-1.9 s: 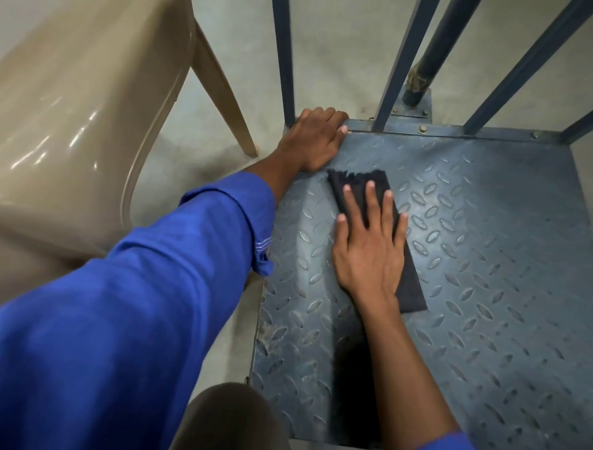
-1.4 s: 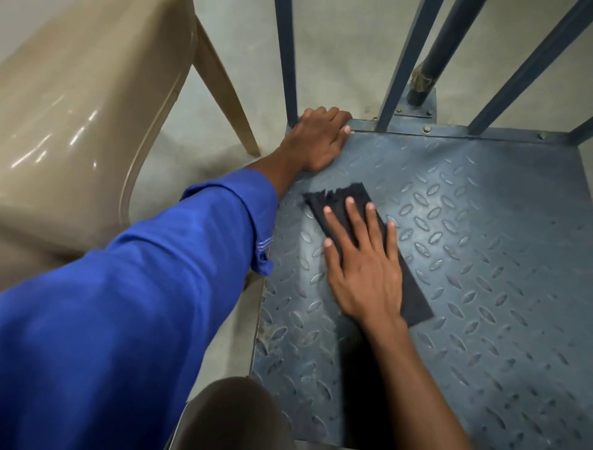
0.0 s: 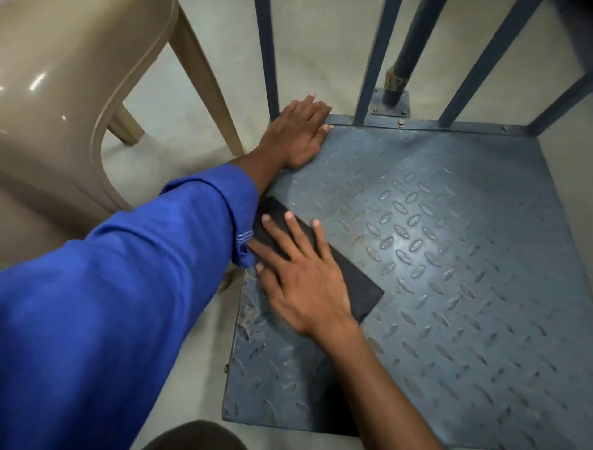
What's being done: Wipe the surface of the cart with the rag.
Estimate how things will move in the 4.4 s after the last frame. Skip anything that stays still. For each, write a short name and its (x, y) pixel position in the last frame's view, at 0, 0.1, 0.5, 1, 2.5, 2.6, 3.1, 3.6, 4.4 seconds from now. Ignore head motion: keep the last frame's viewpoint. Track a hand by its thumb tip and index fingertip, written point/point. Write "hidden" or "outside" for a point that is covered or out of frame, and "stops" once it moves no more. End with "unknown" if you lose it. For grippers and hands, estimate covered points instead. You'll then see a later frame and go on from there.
black rag: (310, 264) (333, 286) (299, 286) (315, 325) (362, 345) (364, 342) (335, 303) (324, 272) (312, 223)
left hand: (326, 123)/(325, 104) (325, 125)/(324, 101) (316, 142)/(314, 113) (305, 156)/(301, 128) (270, 192)/(277, 167) (267, 195)/(264, 177) (266, 199)/(245, 210) (264, 200)/(253, 208) (262, 198)/(253, 214)
right hand: (266, 260)/(256, 229) (292, 279)/(283, 245) (252, 283)/(244, 251) (270, 321)/(263, 280) (320, 330)/(315, 288) (323, 324)/(319, 282) (294, 286)/(297, 246) (285, 252)/(290, 217) (276, 207)/(277, 177)

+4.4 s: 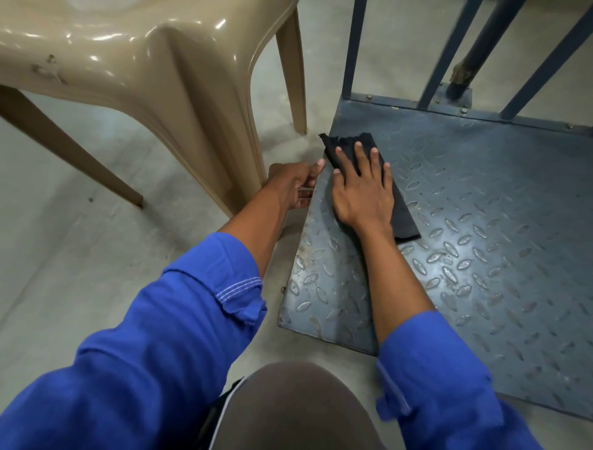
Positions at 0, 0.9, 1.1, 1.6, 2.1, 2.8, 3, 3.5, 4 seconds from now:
black rag: (369, 187) (388, 179) (386, 236) (383, 250) (367, 270) (341, 285) (394, 238) (385, 254) (326, 320)
left hand: (327, 162)/(317, 175) (330, 161)/(310, 166) (323, 159)/(319, 126) (329, 155)/(300, 143) (326, 162)/(326, 122) (324, 174)/(348, 135) (335, 183)/(348, 140) (325, 182)/(349, 142) (328, 185)/(342, 152)
right hand: (341, 167)/(344, 145) (354, 161)/(357, 139) (350, 215)/(352, 188) (349, 225)/(353, 197) (331, 251)/(333, 219) (305, 291)/(285, 264) (354, 221)/(353, 192) (348, 244)/(341, 215) (292, 308)/(299, 271)

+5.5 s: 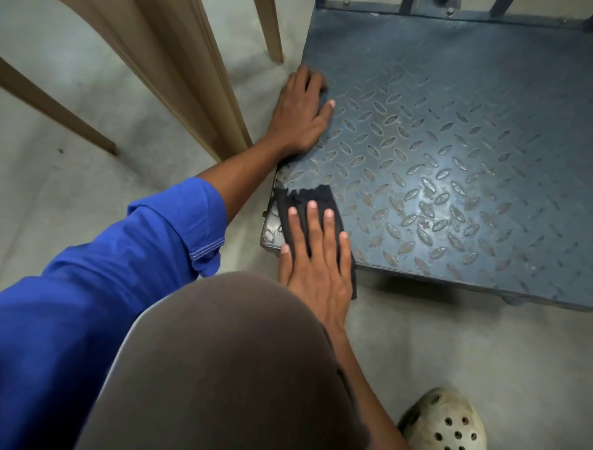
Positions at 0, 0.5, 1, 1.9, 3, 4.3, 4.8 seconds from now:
black rag: (315, 241) (342, 244) (357, 224) (339, 143) (363, 55) (486, 210) (533, 199)
left hand: (331, 97)/(321, 90) (335, 102)/(320, 91) (343, 110)/(335, 79) (315, 89)/(312, 73) (332, 109)/(317, 77) (404, 130)/(384, 89) (435, 125)/(418, 90)
right hand: (288, 241)/(304, 204) (317, 226)/(330, 190) (320, 198)/(344, 165) (305, 136)/(311, 98) (325, 41)/(331, 18) (460, 171)/(493, 148) (528, 163)/(537, 148)

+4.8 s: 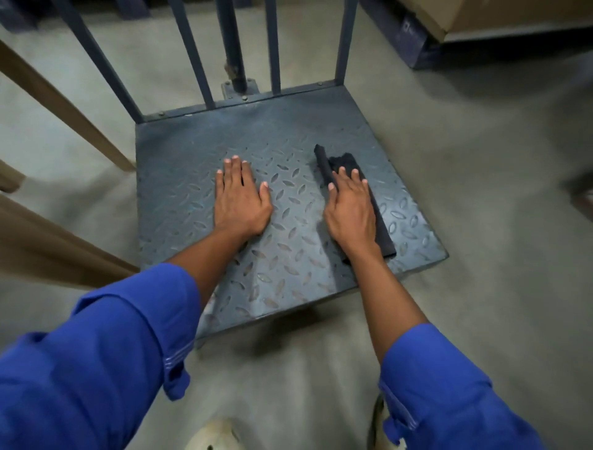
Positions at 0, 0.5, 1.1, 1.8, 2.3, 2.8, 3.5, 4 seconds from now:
black rag: (356, 204) (346, 184) (354, 184) (380, 183) (367, 133) (329, 108) (327, 120) (336, 114)
left hand: (264, 180)/(242, 158) (294, 173)/(273, 149) (299, 170)/(278, 148) (298, 170)/(281, 147) (304, 149)/(285, 127) (305, 143)/(282, 123) (297, 129)/(299, 105) (268, 133)/(254, 111)
right hand: (337, 183)/(340, 169) (323, 166)/(330, 149) (330, 163)/(334, 147) (351, 166)/(369, 150) (367, 119)/(364, 110) (332, 95)/(328, 91) (352, 134)/(337, 116) (316, 119)/(318, 105)

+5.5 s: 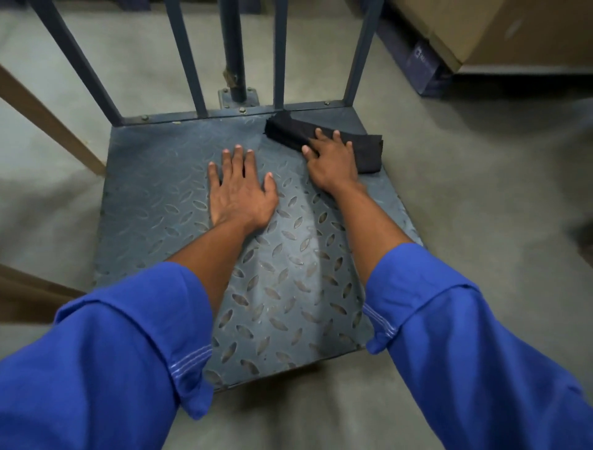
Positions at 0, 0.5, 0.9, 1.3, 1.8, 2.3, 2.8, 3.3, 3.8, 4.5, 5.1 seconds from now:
black rag: (324, 143) (343, 147) (331, 127) (352, 136) (337, 119) (378, 118) (328, 155) (390, 136) (356, 150) (345, 138) (377, 216)
left hand: (270, 169)/(245, 143) (270, 170)/(246, 145) (272, 170)/(247, 142) (271, 170)/(247, 142) (272, 170)/(248, 143) (269, 175)/(247, 151) (269, 178)/(249, 153) (269, 189)/(252, 165) (270, 191)/(252, 170) (282, 207)/(257, 181) (298, 226)/(271, 196)
right hand: (307, 145)/(312, 134) (321, 145)/(324, 135) (310, 130)/(311, 120) (335, 138)/(338, 129) (316, 121)/(318, 111) (392, 123)/(387, 119) (321, 164)/(308, 150) (403, 137)/(401, 144) (332, 149)/(336, 133) (351, 142)/(349, 131) (359, 235)/(354, 198)

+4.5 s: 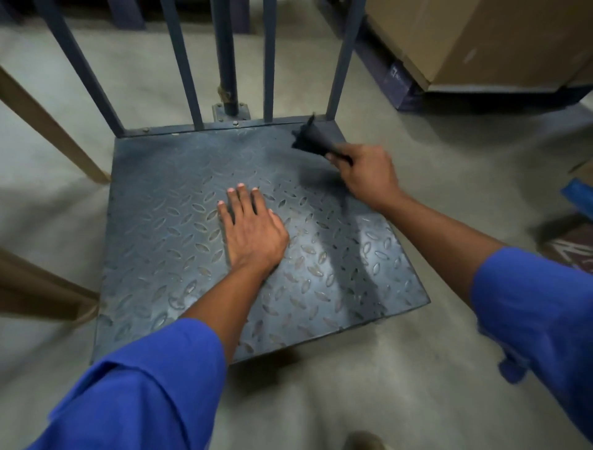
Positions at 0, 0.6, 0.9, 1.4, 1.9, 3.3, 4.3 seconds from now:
black rag: (326, 148) (355, 216) (354, 209) (361, 201) (354, 287) (350, 195) (304, 168)
left hand: (272, 209)/(250, 186) (286, 226)/(262, 200) (291, 229)/(269, 202) (292, 231)/(275, 205) (292, 238)/(280, 211) (284, 231)/(277, 213) (285, 236)/(276, 218)
right hand: (331, 153)/(330, 142) (340, 233)/(335, 201) (343, 217)/(331, 198) (393, 211)/(373, 195) (381, 297)/(350, 279) (380, 174)/(347, 148) (340, 192)/(321, 163)

